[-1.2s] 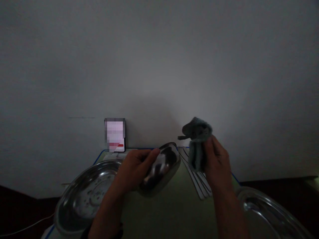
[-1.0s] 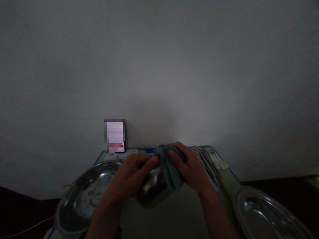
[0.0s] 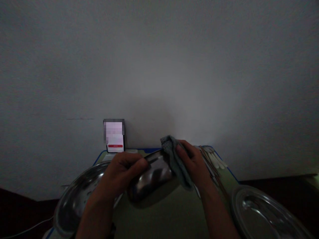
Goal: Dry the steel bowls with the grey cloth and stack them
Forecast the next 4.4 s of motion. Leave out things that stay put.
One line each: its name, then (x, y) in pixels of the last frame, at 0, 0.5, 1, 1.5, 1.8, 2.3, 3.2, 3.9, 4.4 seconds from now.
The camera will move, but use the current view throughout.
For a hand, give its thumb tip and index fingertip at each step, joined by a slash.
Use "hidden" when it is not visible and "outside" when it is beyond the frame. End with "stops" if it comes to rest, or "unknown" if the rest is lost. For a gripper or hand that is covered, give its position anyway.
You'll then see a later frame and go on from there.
grey cloth: (175, 158) (195, 142) (180, 156) (186, 156) (176, 153) (173, 168) (168, 169) (169, 167) (190, 150)
steel bowl: (154, 178) (151, 178) (155, 174) (160, 181) (156, 178) (153, 182) (152, 182) (156, 180) (157, 152)
left hand: (149, 162)/(139, 179) (149, 158)/(138, 174) (148, 157)/(140, 173) (147, 155)/(151, 159) (153, 151)/(148, 176) (156, 167)/(142, 182) (157, 160)/(146, 177) (161, 160)/(154, 177) (129, 138)/(134, 147)
right hand: (175, 146)/(168, 146) (198, 136)/(187, 137) (177, 142)/(173, 151) (181, 144)/(177, 152) (180, 144)/(174, 145) (168, 151)/(167, 159) (170, 152)/(160, 144) (167, 152)/(161, 149) (190, 141)/(182, 133)

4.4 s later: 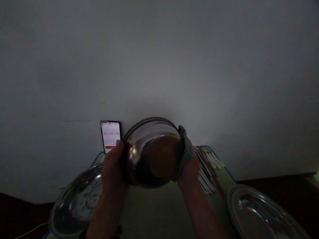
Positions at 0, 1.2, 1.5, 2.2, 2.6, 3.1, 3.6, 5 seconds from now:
grey cloth: (185, 150) (177, 144) (183, 152) (198, 147) (198, 142) (164, 161) (161, 151) (178, 151)
steel bowl: (152, 153) (155, 153) (168, 150) (165, 143) (149, 141) (175, 153) (145, 140) (172, 157)
left hand: (123, 139)/(129, 148) (144, 147)/(140, 168) (174, 167)/(170, 167) (147, 146)/(136, 129) (136, 138)/(135, 133) (157, 145)/(159, 134) (127, 136)/(129, 126) (154, 143)/(159, 137)
right hand: (186, 141)/(178, 134) (181, 141)/(176, 132) (185, 137)/(172, 138) (182, 141)/(181, 138) (212, 133)/(205, 135) (168, 153)/(160, 136) (150, 160)/(143, 152) (164, 149)/(164, 135)

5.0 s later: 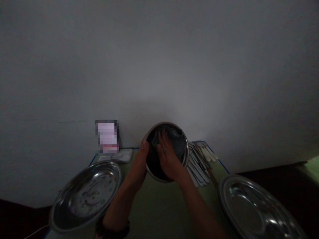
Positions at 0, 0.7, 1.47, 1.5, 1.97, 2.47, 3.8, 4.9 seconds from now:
grey cloth: (170, 146) (165, 159) (179, 199) (179, 199) (179, 199) (179, 199) (179, 199) (186, 200)
steel bowl: (166, 152) (137, 140) (183, 161) (184, 162) (186, 162) (196, 175) outside hidden
stack of steel bowls: (256, 208) (256, 208) (256, 208) (256, 208) (259, 219) (261, 222) (280, 235) (255, 204)
left hand: (147, 140)/(153, 134) (124, 133)/(124, 126) (177, 155)/(173, 142) (180, 156)/(175, 143) (184, 160)/(178, 145) (186, 152)/(187, 150) (246, 214)/(239, 212) (193, 185)/(189, 189)
right hand: (158, 145)/(158, 132) (151, 164)/(149, 164) (230, 176)/(233, 161) (235, 179)/(239, 164) (244, 187)/(245, 181) (243, 174)/(243, 171) (262, 193)/(261, 193) (201, 174)/(200, 159)

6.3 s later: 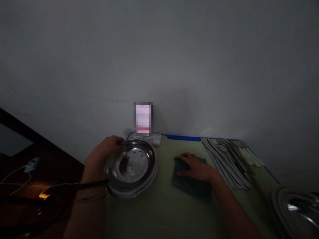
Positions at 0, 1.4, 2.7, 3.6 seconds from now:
grey cloth: (192, 179) hidden (198, 146) (194, 149)
steel bowl: (131, 166) (192, 159) (195, 150) (199, 150)
left hand: (126, 146)/(126, 148) (174, 134)/(176, 135) (176, 126)/(180, 126) (179, 126)/(181, 127)

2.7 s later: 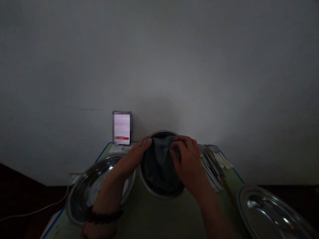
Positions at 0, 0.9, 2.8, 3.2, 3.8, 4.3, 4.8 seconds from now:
grey cloth: (161, 163) (161, 165) (161, 166) (177, 142) (154, 157) (176, 140) (180, 149)
steel bowl: (162, 165) (165, 165) (165, 159) (175, 150) (167, 145) (159, 141) (167, 142)
left hand: (153, 138)/(159, 137) (155, 138)/(160, 138) (151, 135)/(156, 135) (160, 136)/(162, 127) unknown
right hand: (173, 150)/(171, 150) (163, 177)/(157, 167) (163, 160)/(156, 157) (170, 152)/(173, 135) (152, 165)/(139, 154) (180, 148)/(175, 142) (175, 145)/(185, 137)

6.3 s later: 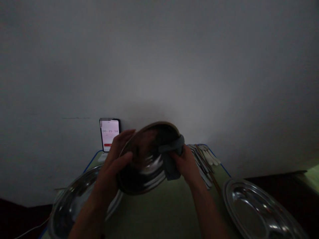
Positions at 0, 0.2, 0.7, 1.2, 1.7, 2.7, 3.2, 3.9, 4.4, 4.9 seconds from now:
grey cloth: (172, 154) (174, 151) (162, 155) (170, 148) (167, 153) (180, 147) (189, 148) (162, 163) (175, 156) (160, 149)
steel bowl: (149, 158) (146, 167) (153, 146) (150, 166) (153, 173) (152, 165) (158, 153) (147, 184) (151, 167) (138, 156)
left hand: (137, 151)/(133, 132) (135, 160)/(136, 137) (138, 158)/(128, 133) (142, 156)/(142, 150) (145, 161)/(155, 150) (140, 170)/(147, 157) (137, 158)/(143, 137) (150, 160)/(154, 153) (150, 164)/(152, 152) (111, 143)/(120, 149)
right hand: (167, 148)/(168, 145) (171, 149)/(172, 144) (165, 145)/(162, 143) (171, 154)/(167, 150) (170, 154)/(169, 154) (172, 151)/(176, 142) (179, 144)/(179, 142) (170, 164)/(160, 159) (171, 155)/(169, 151) (156, 143)/(160, 140)

